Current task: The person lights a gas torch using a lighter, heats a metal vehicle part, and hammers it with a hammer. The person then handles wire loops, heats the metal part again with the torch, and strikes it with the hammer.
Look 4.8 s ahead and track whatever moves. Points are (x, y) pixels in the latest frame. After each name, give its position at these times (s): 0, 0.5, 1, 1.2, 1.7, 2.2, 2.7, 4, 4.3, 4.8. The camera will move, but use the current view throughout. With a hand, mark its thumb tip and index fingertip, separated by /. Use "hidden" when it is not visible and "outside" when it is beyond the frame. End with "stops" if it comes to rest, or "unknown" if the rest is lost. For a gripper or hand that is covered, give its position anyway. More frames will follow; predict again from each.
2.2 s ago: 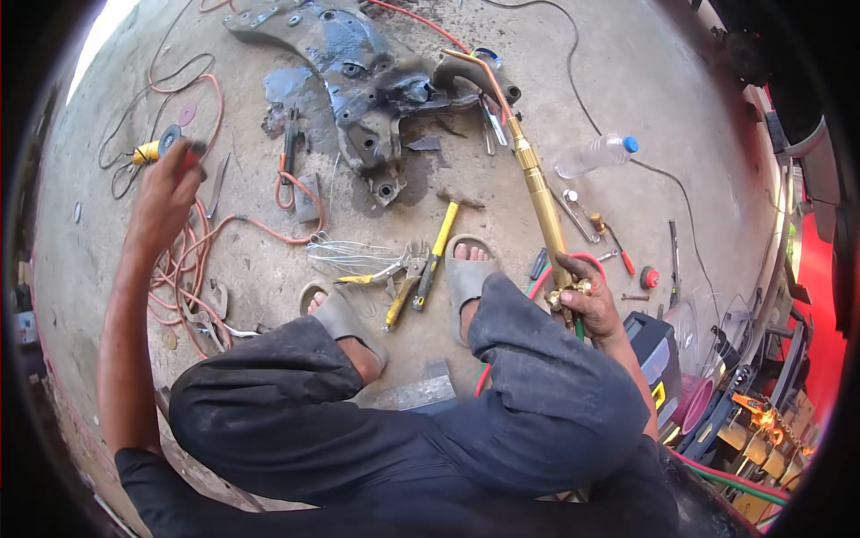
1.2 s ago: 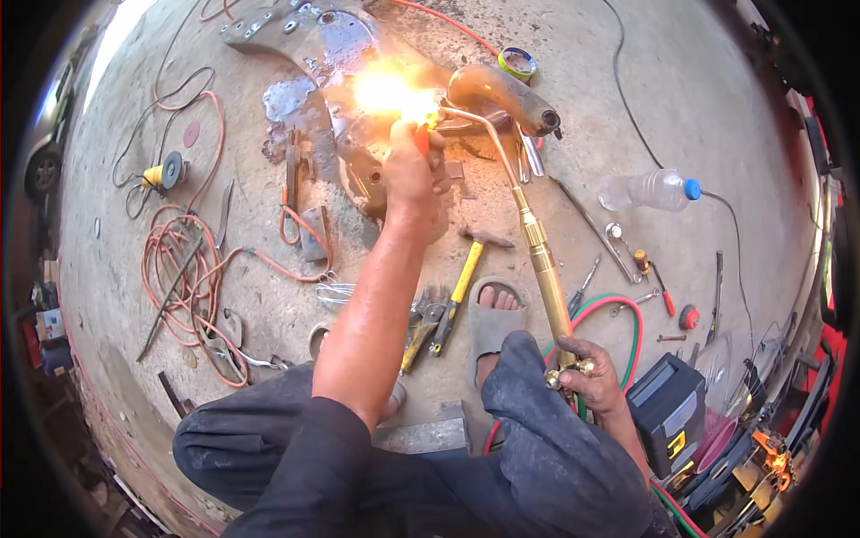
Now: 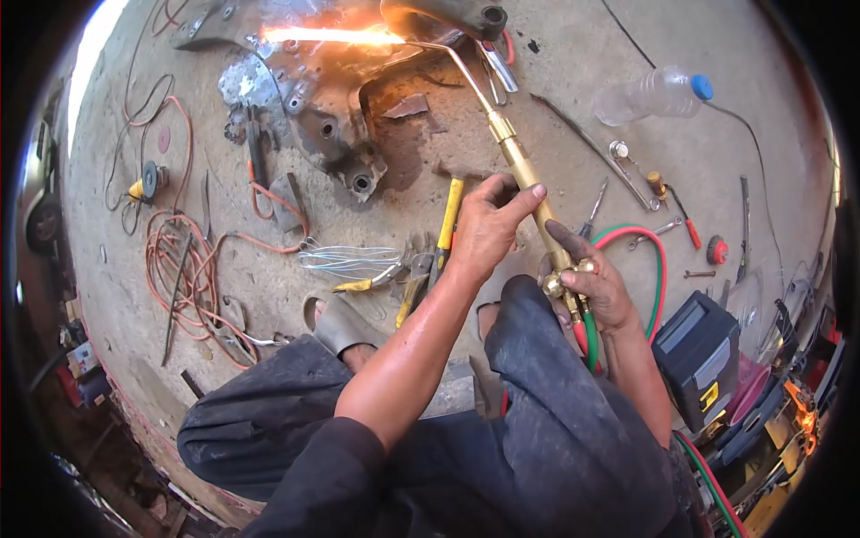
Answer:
brass gas torch: (515, 157) (514, 160) (488, 160) stops
left hand: (539, 190)/(533, 191) (530, 191)/(523, 180) (501, 181)/(487, 169) (501, 182)/(482, 171) (499, 182)/(480, 171) (499, 187)/(482, 175) (496, 182)/(478, 171) stops
right hand: (566, 278)/(543, 227) (522, 288)/(534, 233) (498, 277)/(505, 245) (497, 274)/(501, 245) (495, 272)/(500, 244) (498, 288)/(517, 263) stops

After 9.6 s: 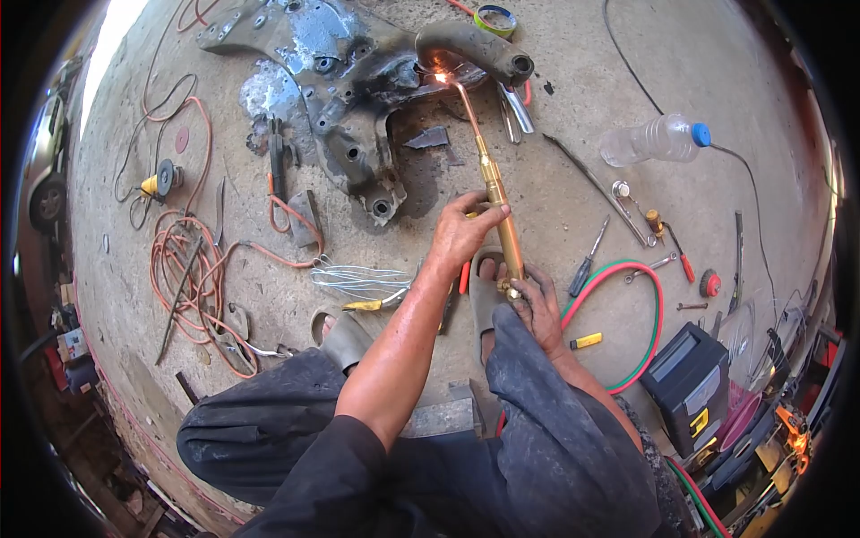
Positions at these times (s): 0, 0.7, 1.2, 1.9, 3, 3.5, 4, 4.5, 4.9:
brass gas torch: (494, 187) (494, 187) (502, 195) (548, 194) (533, 190) stops
left hand: (506, 211)/(490, 199) (504, 209)/(487, 198) (515, 215)/(499, 204) (533, 212)/(526, 209) (550, 197)/(545, 201) (550, 197)/(544, 200) (551, 196)/(545, 199) (548, 197)/(543, 200) (544, 197)/(540, 201)
right hand: (513, 304)/(513, 279) (507, 305)/(516, 280) (514, 312)/(536, 293) (571, 306)/(578, 264) (591, 294)/(594, 276) (591, 293)/(591, 276) (591, 292)/(590, 274) (592, 292)/(587, 273) (591, 289)/(580, 272)

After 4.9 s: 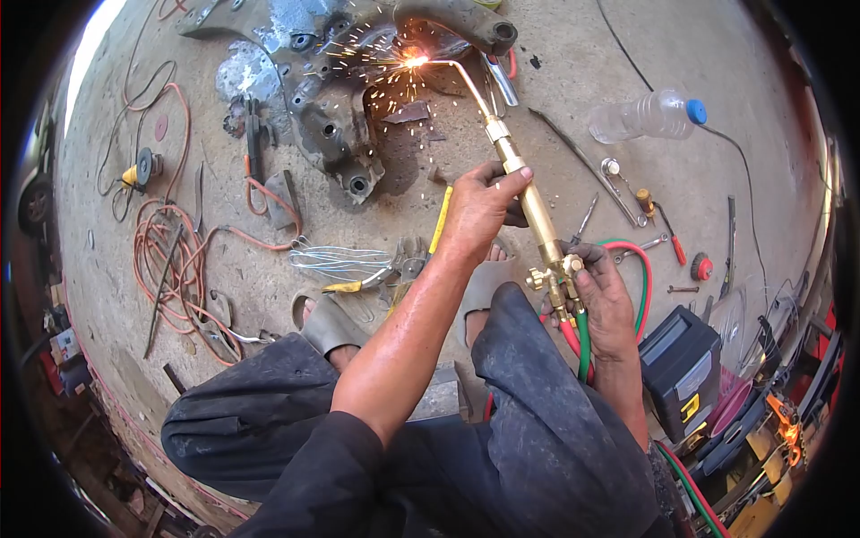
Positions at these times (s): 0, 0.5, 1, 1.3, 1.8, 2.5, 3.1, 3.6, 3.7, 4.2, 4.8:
brass gas torch: (511, 163) (510, 162) (506, 161) (505, 159) (520, 167) (516, 165) (544, 127) (556, 139) (557, 141) (555, 142) (546, 148)
yellow-handled hammer: (439, 230) (439, 230) (439, 230) (439, 230) (439, 230) (434, 228) (409, 115) (407, 111) (414, 114) (405, 110) (394, 108)
left hand: (528, 170)/(524, 175) (527, 170)/(523, 176) (525, 172)/(520, 176) (523, 171)/(518, 175) (540, 189)/(527, 182) (436, 231)/(421, 219) (423, 124)/(393, 94) (422, 131)/(398, 97) (423, 132)/(401, 98) (416, 128)/(392, 93) (402, 127)/(380, 84)
right hand: (579, 268)/(568, 251) (579, 267)/(567, 251) (573, 269)/(568, 255) (560, 273)/(572, 255) (552, 301)/(564, 230) (535, 269)/(553, 219) (584, 324)/(581, 232) (590, 333)/(593, 240) (591, 333)/(594, 239) (589, 339)/(593, 245) (567, 344)/(582, 252)

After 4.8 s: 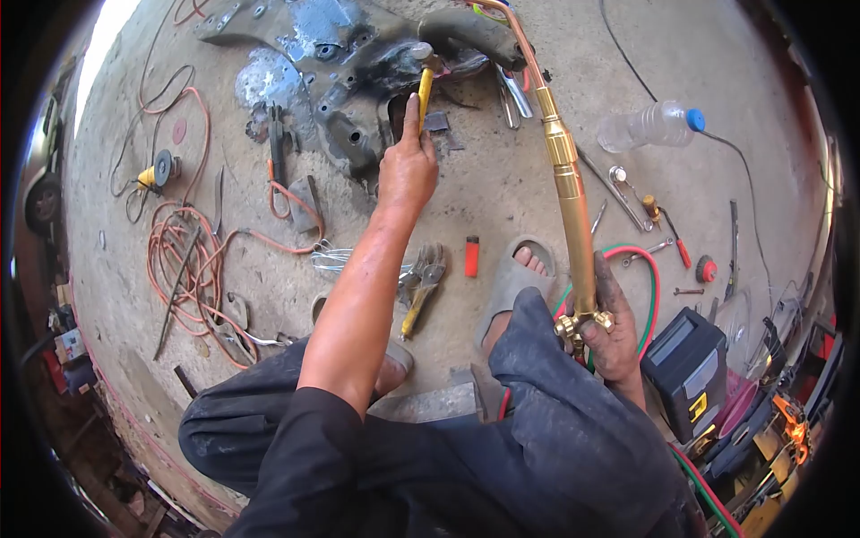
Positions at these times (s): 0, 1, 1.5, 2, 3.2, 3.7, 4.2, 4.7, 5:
brass gas torch: (563, 156) (578, 157) (525, 176) (498, 172) (494, 178) (496, 175) (492, 176) stops
yellow-handled hammer: (421, 118) (389, 134) (431, 210) (349, 202) (343, 134) (344, 129) (342, 111) (340, 98) (341, 94)
left hand: (427, 136)/(407, 95) (403, 131)/(385, 114) (444, 214)/(435, 209) (353, 217)/(343, 201) (348, 147)/(327, 137) (349, 141)/(329, 130) (347, 123)/(327, 107) (345, 109)/(322, 95) (346, 105)/(324, 89)
right hand: (586, 330)/(596, 249) (583, 331)/(597, 259) (543, 302)/(558, 248) (515, 279)/(528, 229) (504, 288)/(519, 236) stops

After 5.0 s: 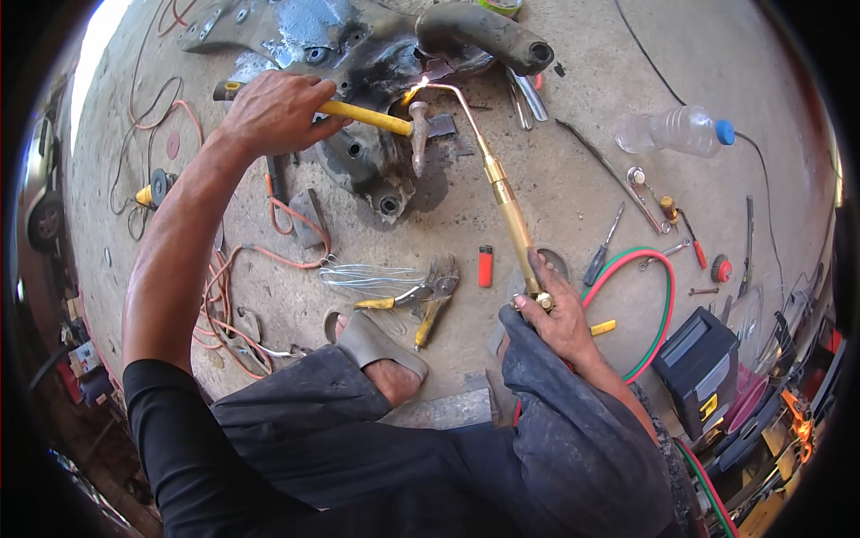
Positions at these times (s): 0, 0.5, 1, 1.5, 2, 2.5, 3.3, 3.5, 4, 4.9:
brass gas torch: (501, 190) (500, 189) (504, 190) (500, 188) (521, 191) (527, 190) (525, 190) (528, 189) (527, 189) (538, 190)
yellow-handled hammer: (333, 109) (327, 108) (346, 93) (347, 87) (357, 89) (349, 82) (353, 85) (381, 144) (440, 167) (469, 143)
left hand: (340, 120)/(315, 103) (334, 120)/(308, 104) (354, 110)/(328, 92) (353, 100)/(327, 82) (361, 98)/(336, 81) (362, 97)/(335, 82) (369, 95)/(333, 89) (378, 151)/(363, 173) (446, 182)/(459, 188) (476, 151)/(485, 164)
right hand: (519, 303)/(533, 250) (518, 303)/(531, 250) (521, 304)/(534, 251) (520, 303)/(532, 248) (535, 307)/(547, 255) (537, 308)/(551, 256) (537, 306)/(551, 255) (537, 306)/(552, 255) (538, 305)/(552, 254) (549, 308)/(563, 256)

